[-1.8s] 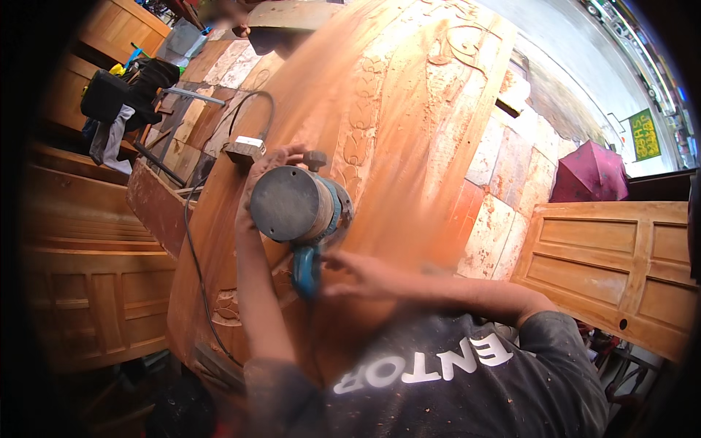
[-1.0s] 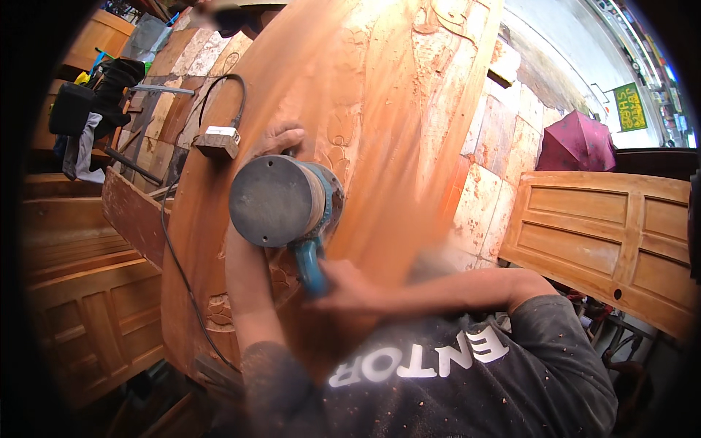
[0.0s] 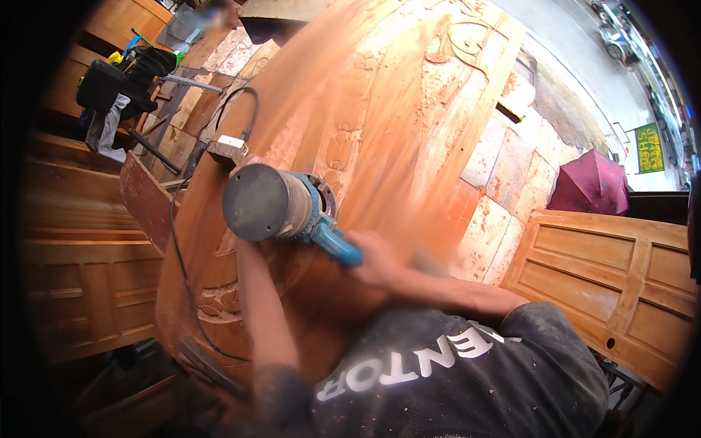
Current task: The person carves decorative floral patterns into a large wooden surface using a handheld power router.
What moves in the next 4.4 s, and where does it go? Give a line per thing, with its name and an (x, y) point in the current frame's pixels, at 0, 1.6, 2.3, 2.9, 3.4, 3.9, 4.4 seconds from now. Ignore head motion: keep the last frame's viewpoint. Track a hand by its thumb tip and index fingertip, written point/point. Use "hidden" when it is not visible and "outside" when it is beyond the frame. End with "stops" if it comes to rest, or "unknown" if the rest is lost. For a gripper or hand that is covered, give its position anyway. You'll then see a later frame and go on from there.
teal handheld power router: (280, 206) (373, 37) (372, 48) stops
left hand: (255, 161)/(257, 168) (309, 10)/(318, 17) (269, 252)/(254, 237) (224, 290)/(203, 290) (222, 286)/(204, 285) (218, 284)/(213, 278) (213, 287)/(201, 286)
right hand: (341, 265)/(340, 249) (413, 57)/(407, 54) (440, 100)/(449, 84) (447, 97)/(471, 77) (447, 94)/(470, 78) (446, 101)/(468, 80) (437, 111)/(461, 92)

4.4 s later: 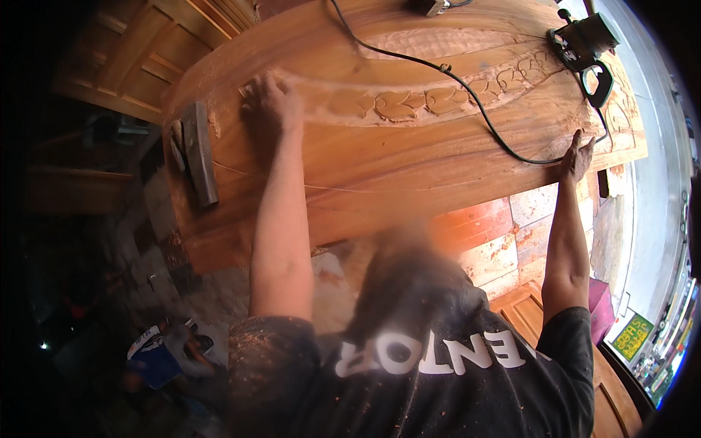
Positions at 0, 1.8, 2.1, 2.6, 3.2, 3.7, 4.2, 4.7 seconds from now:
left hand: (284, 80)/(271, 70) (260, 96)/(249, 85) stops

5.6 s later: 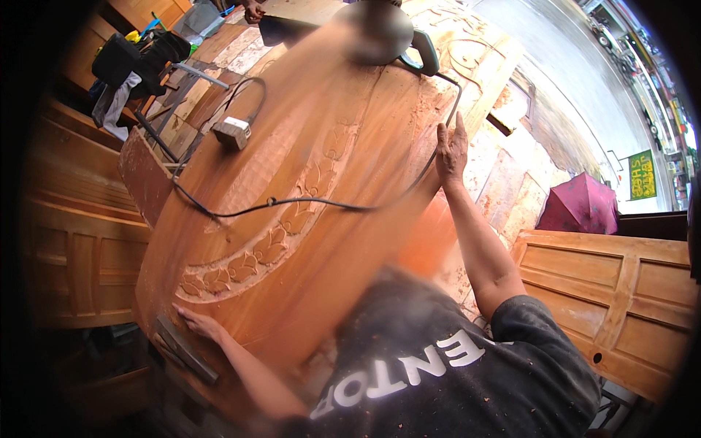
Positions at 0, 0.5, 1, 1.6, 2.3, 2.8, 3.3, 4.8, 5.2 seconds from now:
teal handheld power router: (386, 34) (386, 34) (386, 34) (386, 34) (386, 42) (390, 55) (379, 51) stops
left hand: (180, 309)/(173, 303) (309, 162)/(301, 142) (414, 129)/(420, 106) (381, 111)/(383, 101) (338, 18)/(344, 14) (335, 13)/(342, 8) (333, 13)/(338, 9) (339, 12)/(346, 11) (337, 12)/(340, 10)
right hand: (441, 126)/(460, 115) (456, 132)/(470, 121) (465, 124)/(478, 113) (463, 97)/(484, 93) (416, 51)/(420, 45) (421, 50)/(420, 46) (411, 56)/(412, 51) (413, 51)/(413, 44) (408, 54)/(407, 47)

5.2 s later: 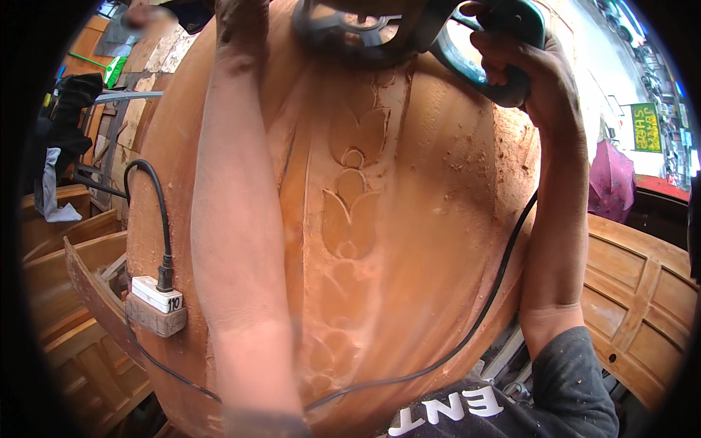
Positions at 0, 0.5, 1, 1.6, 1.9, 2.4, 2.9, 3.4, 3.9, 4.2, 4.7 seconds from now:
teal handheld power router: (392, 20) (385, 16) (380, 22) (378, 24) (377, 25) (377, 26) (375, 26) (373, 27) (377, 29) (376, 33) (372, 37)
left hand: outside outside outside outside outside outside outside outside outside outside (243, 1)/outside
right hand: (482, 39)/(467, 16) (482, 48)/(471, 25) (488, 55)/(481, 35) (493, 48)/(473, 21) (503, 60)/(470, 20) (501, 53)/(476, 28) (498, 57)/(483, 42) (494, 57)/(479, 43) (496, 60)/(475, 40) (496, 62)/(471, 35) (497, 65)/(482, 50)

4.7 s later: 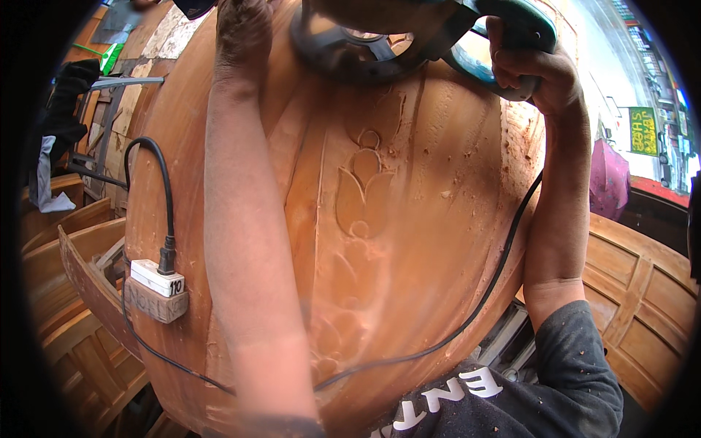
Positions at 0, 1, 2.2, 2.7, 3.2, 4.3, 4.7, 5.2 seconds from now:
teal handheld power router: (389, 24) (388, 29) (382, 38) (380, 46) (379, 53) (386, 55) (380, 52) (381, 42)
left hand: outside outside outside outside (182, 6)/outside outside (198, 4)/outside (196, 11)/outside
right hand: (508, 59)/(494, 45) (507, 64)/(478, 28) (506, 68)/(481, 39) (512, 72)/(468, 9) (511, 71)/(466, 5) (511, 83)/(476, 23) (512, 85)/(487, 49) (509, 91)/(491, 64)

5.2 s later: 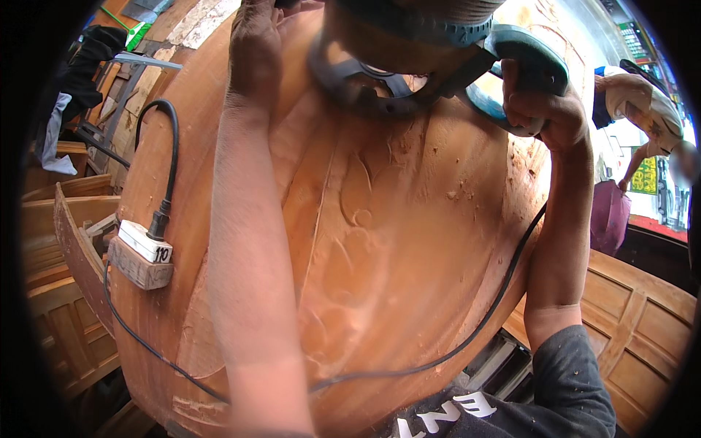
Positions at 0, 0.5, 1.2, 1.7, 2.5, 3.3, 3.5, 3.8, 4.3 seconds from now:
teal handheld power router: (407, 44) (414, 44) (410, 55) (413, 56) (409, 60) (404, 64) (412, 61) (403, 61) (403, 64)
left hand: outside outside outside outside outside outside outside outside (214, 1)/outside
right hand: (519, 102)/(504, 78) (520, 106)/(503, 79) (525, 109)/(504, 77) (528, 109)/(507, 75) (527, 113)/(504, 69) (521, 102)/(506, 86) (520, 103)/(502, 84) (516, 107)/(495, 74) (521, 112)/(493, 69)

